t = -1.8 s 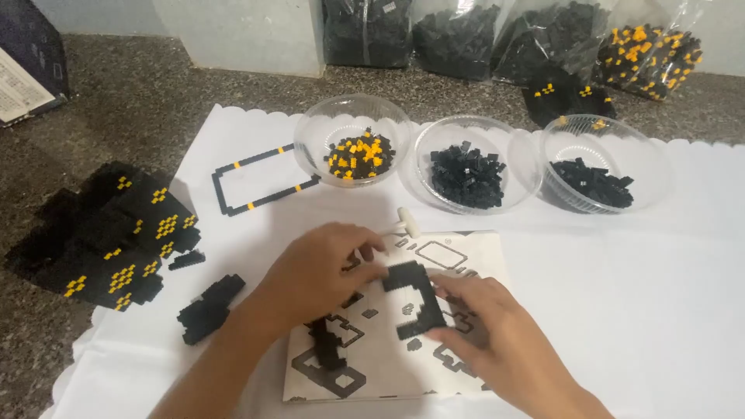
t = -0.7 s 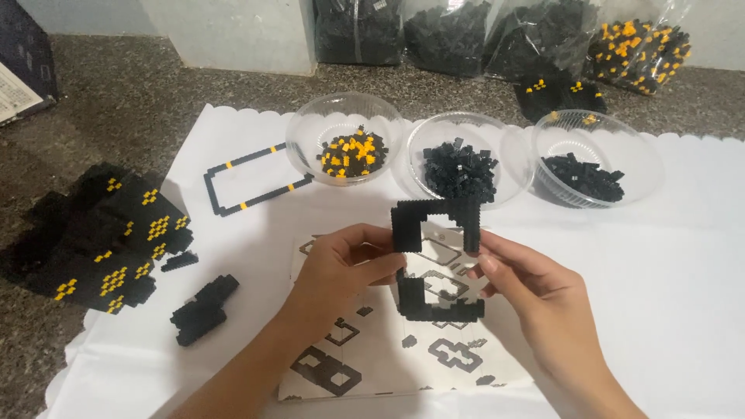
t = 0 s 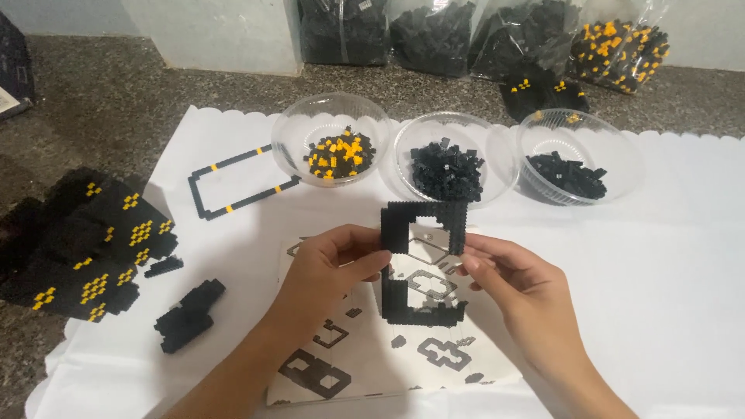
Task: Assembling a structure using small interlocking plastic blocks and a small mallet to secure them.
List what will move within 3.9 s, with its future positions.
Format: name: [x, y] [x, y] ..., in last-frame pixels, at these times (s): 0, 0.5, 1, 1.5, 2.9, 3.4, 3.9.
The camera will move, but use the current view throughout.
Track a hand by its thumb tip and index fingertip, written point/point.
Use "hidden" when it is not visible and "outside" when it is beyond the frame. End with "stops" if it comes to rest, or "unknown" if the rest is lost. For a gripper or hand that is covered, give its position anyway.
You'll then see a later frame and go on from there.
left hand: [387, 258]/[393, 241] [399, 272]/[407, 245] [399, 291]/[406, 264] stops

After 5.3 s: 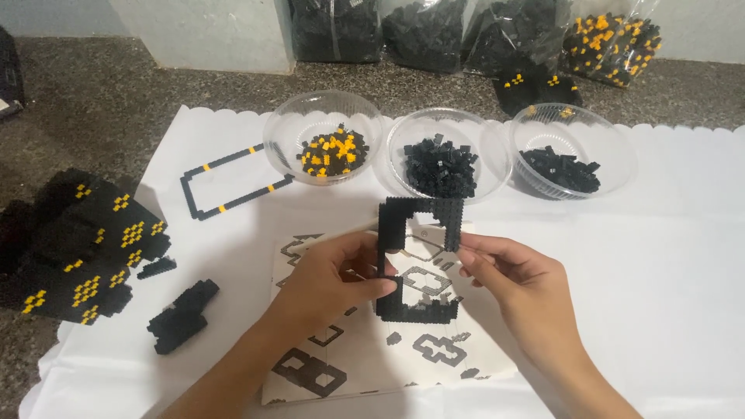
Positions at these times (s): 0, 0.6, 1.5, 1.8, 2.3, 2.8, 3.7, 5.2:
black C-shaped block frame: [412, 258] [408, 270] [398, 295] [415, 307] [415, 304] [387, 275] [349, 281] [440, 257]
left hand: [391, 286]/[390, 268] [393, 265]/[387, 278] [389, 256]/[382, 275] [399, 266]/[396, 280] [397, 269]/[397, 271] [367, 248]/[370, 248] [340, 226]/[345, 247] [423, 199]/[429, 225]
right hand: [467, 257]/[459, 242] [462, 259]/[453, 246] [449, 267]/[444, 262] [453, 265]/[447, 261] [473, 262]/[443, 255] [486, 240]/[465, 250] [478, 248]/[458, 256] [523, 211]/[505, 236]

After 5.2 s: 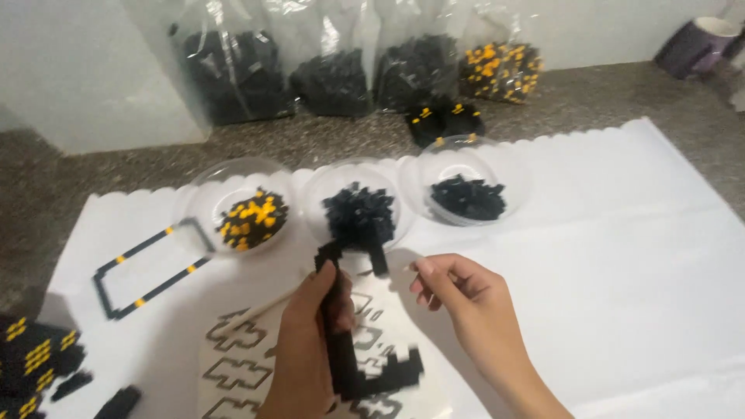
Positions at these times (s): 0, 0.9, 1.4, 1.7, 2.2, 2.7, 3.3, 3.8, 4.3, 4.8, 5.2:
black C-shaped block frame: [355, 320] [371, 291] [381, 295] [385, 290] [381, 311] [323, 357] [323, 362] [323, 371] stops
small black brick: hidden hidden hidden hidden [435, 237] [390, 284] [380, 303] [382, 310] [380, 311] [376, 312] [373, 310]
left hand: [330, 265]/[341, 290] [352, 283]/[351, 285] [359, 278]/[353, 283] [365, 267]/[365, 277] [365, 272]/[360, 267] [338, 307]/[337, 294] [343, 320]/[328, 287] [343, 321]/[343, 302] stops
right hand: [422, 262]/[413, 287] [492, 198]/[479, 199] [479, 197]/[472, 190] [479, 180]/[474, 158] [441, 236]/[429, 225] [394, 287]/[384, 268] [385, 306]/[378, 290] [390, 309]/[383, 293] [389, 312]/[382, 292] [386, 316]/[383, 296] [382, 316]/[380, 299]

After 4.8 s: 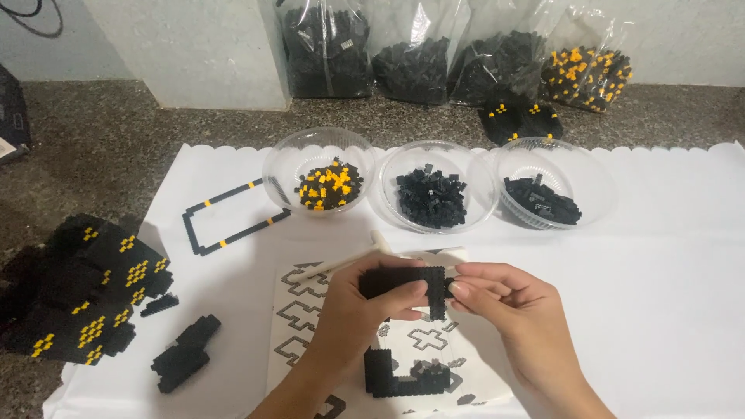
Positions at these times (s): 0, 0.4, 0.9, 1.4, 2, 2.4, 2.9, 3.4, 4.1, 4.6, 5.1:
right hand: [459, 292]/[456, 273] [457, 290]/[454, 274] [458, 291]/[459, 269] [449, 294]/[444, 274] [457, 290]/[449, 266] [456, 288]/[443, 267] stops

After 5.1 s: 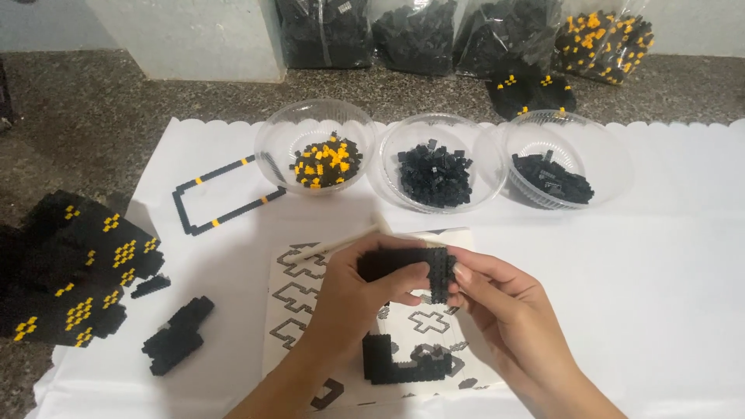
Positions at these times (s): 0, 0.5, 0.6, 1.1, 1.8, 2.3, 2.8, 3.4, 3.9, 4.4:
black C-shaped block frame: [397, 313] [396, 314] [396, 314] [396, 315] [398, 315] [397, 316] [395, 320] [393, 352] stops
small white mallet: [345, 240] [345, 240] [345, 240] [345, 240] [345, 240] [345, 240] [345, 240] [345, 240] [367, 231] [409, 255]
left hand: [424, 269]/[426, 254] [425, 268]/[426, 253] [425, 270]/[426, 251] [424, 269]/[427, 254] [425, 270]/[427, 254] [427, 274]/[431, 256] [425, 271]/[424, 253] [385, 253]/[382, 241] [332, 250]/[358, 224] [424, 273]/[416, 235]
right hand: [459, 273]/[445, 254] [461, 275]/[447, 255] [459, 275]/[445, 256] [460, 274]/[445, 253] [460, 275]/[446, 257] [462, 279]/[448, 258] [458, 271]/[440, 255] [450, 272]/[435, 263] [450, 268]/[434, 266] [438, 314]/[422, 296]

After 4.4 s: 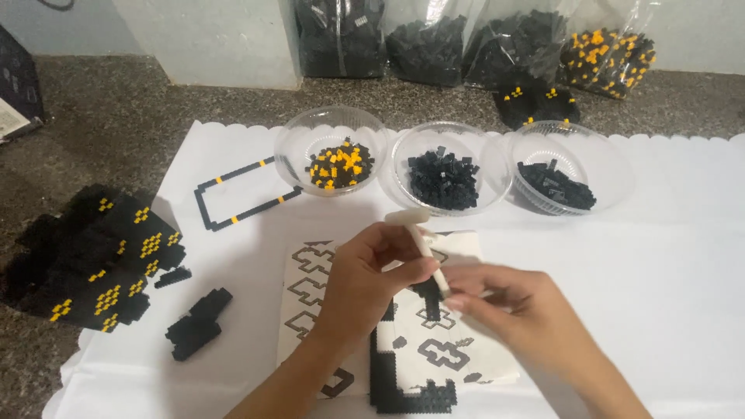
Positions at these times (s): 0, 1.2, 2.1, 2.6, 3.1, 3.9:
small white mallet: [423, 246] [473, 277] [475, 282] [479, 288] [479, 291] [489, 278]
left hand: [433, 267]/[427, 231] [408, 285]/[415, 262] [407, 286]/[416, 262] stops
right hand: [447, 305]/[431, 290] [526, 308]/[509, 304] [526, 312]/[506, 301] [527, 315]/[508, 302] [528, 320]/[515, 304] [541, 308]/[523, 295]

